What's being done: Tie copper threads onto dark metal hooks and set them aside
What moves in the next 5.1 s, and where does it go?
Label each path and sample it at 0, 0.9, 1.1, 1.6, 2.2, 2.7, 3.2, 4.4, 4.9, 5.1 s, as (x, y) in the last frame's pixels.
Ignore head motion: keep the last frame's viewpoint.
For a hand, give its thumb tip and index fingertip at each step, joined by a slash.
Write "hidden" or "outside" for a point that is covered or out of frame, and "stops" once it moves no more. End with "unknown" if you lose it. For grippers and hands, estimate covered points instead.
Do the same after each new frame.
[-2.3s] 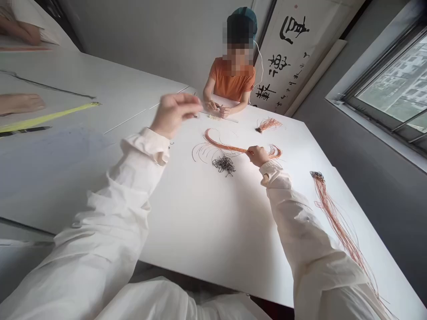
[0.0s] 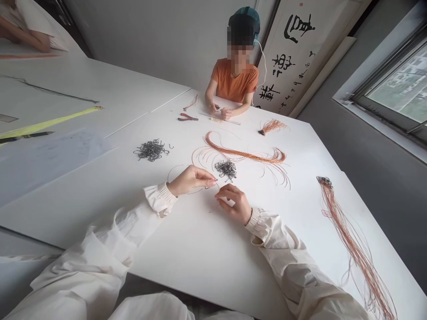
single copper thread: (175, 169) (178, 163) (178, 162) (182, 161) (214, 184) (211, 184) (209, 191) (210, 190) (214, 194) (215, 192)
dark metal hook: (207, 187) (211, 191) (212, 193) (216, 183) (229, 171) (228, 170) (226, 177) (228, 174) stops
left hand: (216, 185)/(217, 183) (215, 186)/(218, 189) (218, 186)/(222, 190) (223, 177)/(225, 178) (234, 165)/(236, 168) (234, 166)/(234, 168) (233, 169)/(235, 178) (233, 169)/(229, 179) (234, 172)/(233, 180) (235, 172)/(231, 183)
right hand: (219, 200)/(215, 197) (226, 181)/(225, 183) (226, 180)/(226, 181) (234, 173)/(234, 173) (238, 166)/(239, 165) (237, 166)/(235, 165) (237, 169)/(234, 172) stops

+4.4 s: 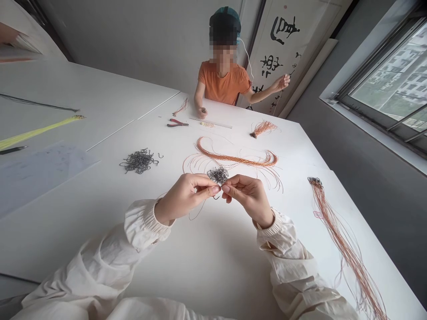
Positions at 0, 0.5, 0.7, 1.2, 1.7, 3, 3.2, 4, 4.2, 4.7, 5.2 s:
single copper thread: (197, 214) (202, 218) (203, 216) (204, 213) (202, 214) (183, 200) (203, 163) (219, 237) (208, 232) (222, 229) (219, 227)
dark metal hook: (217, 195) (218, 196) (219, 197) (216, 195) (216, 195) hidden hidden (219, 157) (224, 166) (227, 182) (221, 197)
right hand: (225, 189)/(224, 190) (226, 189)/(224, 192) (226, 191)/(225, 192) (227, 191)/(227, 193) (227, 192)/(227, 194) (237, 173)/(233, 174) (242, 172)/(235, 167) (225, 211)/(225, 167) (224, 206)/(220, 178) (250, 179)/(248, 178) (234, 195)/(228, 194)

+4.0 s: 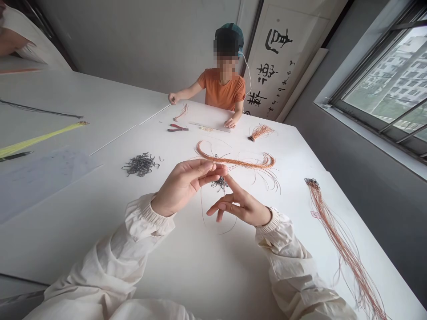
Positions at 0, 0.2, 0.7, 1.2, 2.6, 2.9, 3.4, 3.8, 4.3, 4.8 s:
single copper thread: (217, 231) (207, 226) (220, 224) (217, 223) (208, 219) (216, 220) (221, 221) (221, 220) (223, 216) (223, 215)
dark metal hook: (216, 158) (221, 166) (224, 181) (219, 196) (219, 197) (218, 202) (215, 211) (216, 202) (215, 204) (213, 209)
left hand: (213, 165)/(221, 168) (219, 171)/(228, 175) (226, 182)/(226, 190) (221, 195)/(219, 205) (218, 197)/(209, 210) (221, 199)/(217, 212) (222, 207)/(227, 211) (220, 199)/(214, 213) (220, 198)/(218, 209) (221, 203)/(222, 204)
right hand: (223, 208)/(223, 168) (222, 203)/(218, 178) (245, 178)/(243, 178) (231, 194)/(226, 193) (229, 200)/(223, 197) (232, 201)/(225, 202) (232, 204)/(224, 204) (229, 205)/(222, 200) (231, 200)/(224, 200) (232, 203)/(225, 202)

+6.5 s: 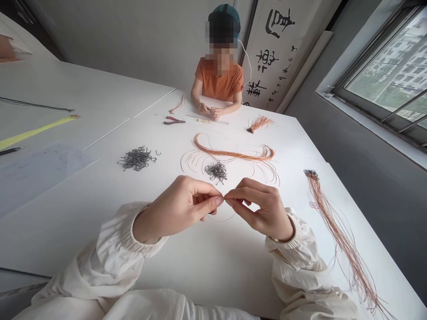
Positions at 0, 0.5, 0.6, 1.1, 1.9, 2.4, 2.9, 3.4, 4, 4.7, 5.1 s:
single copper thread: (223, 220) (230, 230) (231, 231) (227, 192) (217, 215) (222, 195) (226, 210) (219, 211) (224, 195) (218, 210) (224, 189)
dark metal hook: (220, 201) (224, 184) (224, 181) (222, 185) (221, 186) (220, 185) (225, 195) (219, 183) (224, 189) (220, 185) (221, 187)
left hand: (223, 202)/(222, 213) (224, 188)/(216, 203) (224, 181)/(219, 194) (218, 182)/(217, 193) (221, 190)/(218, 203) (217, 182)/(218, 191) (223, 198)/(221, 208) (218, 183)/(220, 191) (222, 193)/(221, 203) (218, 184)/(220, 189) (223, 185)/(225, 193)
right hand: (233, 202)/(225, 202) (237, 187)/(235, 186) (235, 184)/(234, 184) (231, 194)/(226, 193) (225, 186)/(227, 188) (228, 193)/(222, 193) (228, 187)/(229, 190) (225, 187)/(225, 189) (231, 188)/(229, 191) (227, 184)/(226, 181) (231, 183)/(229, 185)

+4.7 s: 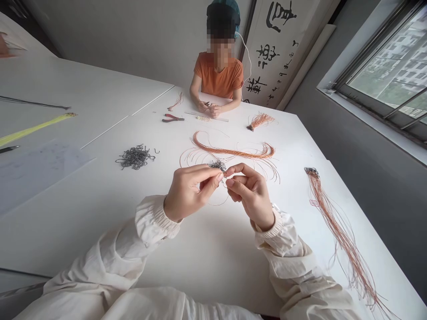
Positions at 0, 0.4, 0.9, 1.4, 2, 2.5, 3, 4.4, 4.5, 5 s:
single copper thread: (221, 204) (226, 184) (225, 204) (226, 201) (234, 205) (229, 197) (230, 199) (228, 205) (226, 203) (227, 185)
dark metal hook: (222, 180) (223, 182) (222, 193) (220, 177) (228, 191) (222, 179) (226, 192) (227, 193) (224, 188) (223, 187)
left hand: (220, 179)/(223, 184) (225, 180)/(228, 187) (228, 186)/(229, 193) (218, 173)/(219, 180) (227, 191)/(227, 201) (220, 176)/(222, 183) (227, 189)/(227, 200) (228, 188)/(230, 195) (225, 182)/(228, 188) (225, 180)/(228, 188)
right hand: (229, 179)/(228, 177) (232, 178)/(231, 180) (235, 181)/(234, 184) (227, 181)/(227, 181) (232, 183)/(233, 185) (229, 184)/(229, 188) (232, 182)/(232, 184) (234, 180)/(234, 182) (232, 180)/(232, 183) (235, 183)/(228, 184)

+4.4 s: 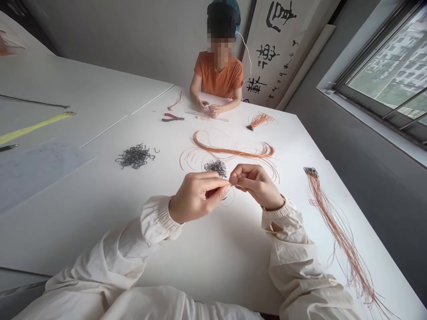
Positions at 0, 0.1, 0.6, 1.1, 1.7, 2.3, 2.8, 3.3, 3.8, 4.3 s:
single copper thread: (228, 205) (225, 204) (226, 186) (231, 196) (228, 191) (222, 190) (228, 188) (225, 204) (226, 189) (227, 193)
dark metal hook: (226, 194) (223, 189) (223, 188) (226, 194) (224, 187) (221, 178) (225, 191) (224, 189) (223, 184) (220, 196)
left hand: (228, 188)/(229, 196) (225, 183)/(227, 189) (224, 181)/(227, 188) (229, 189)/(230, 195) (226, 179)/(228, 186) (222, 175)/(221, 183) (227, 184)/(226, 194) (227, 184)/(230, 189) (227, 178)/(228, 185) (232, 187)/(227, 194)

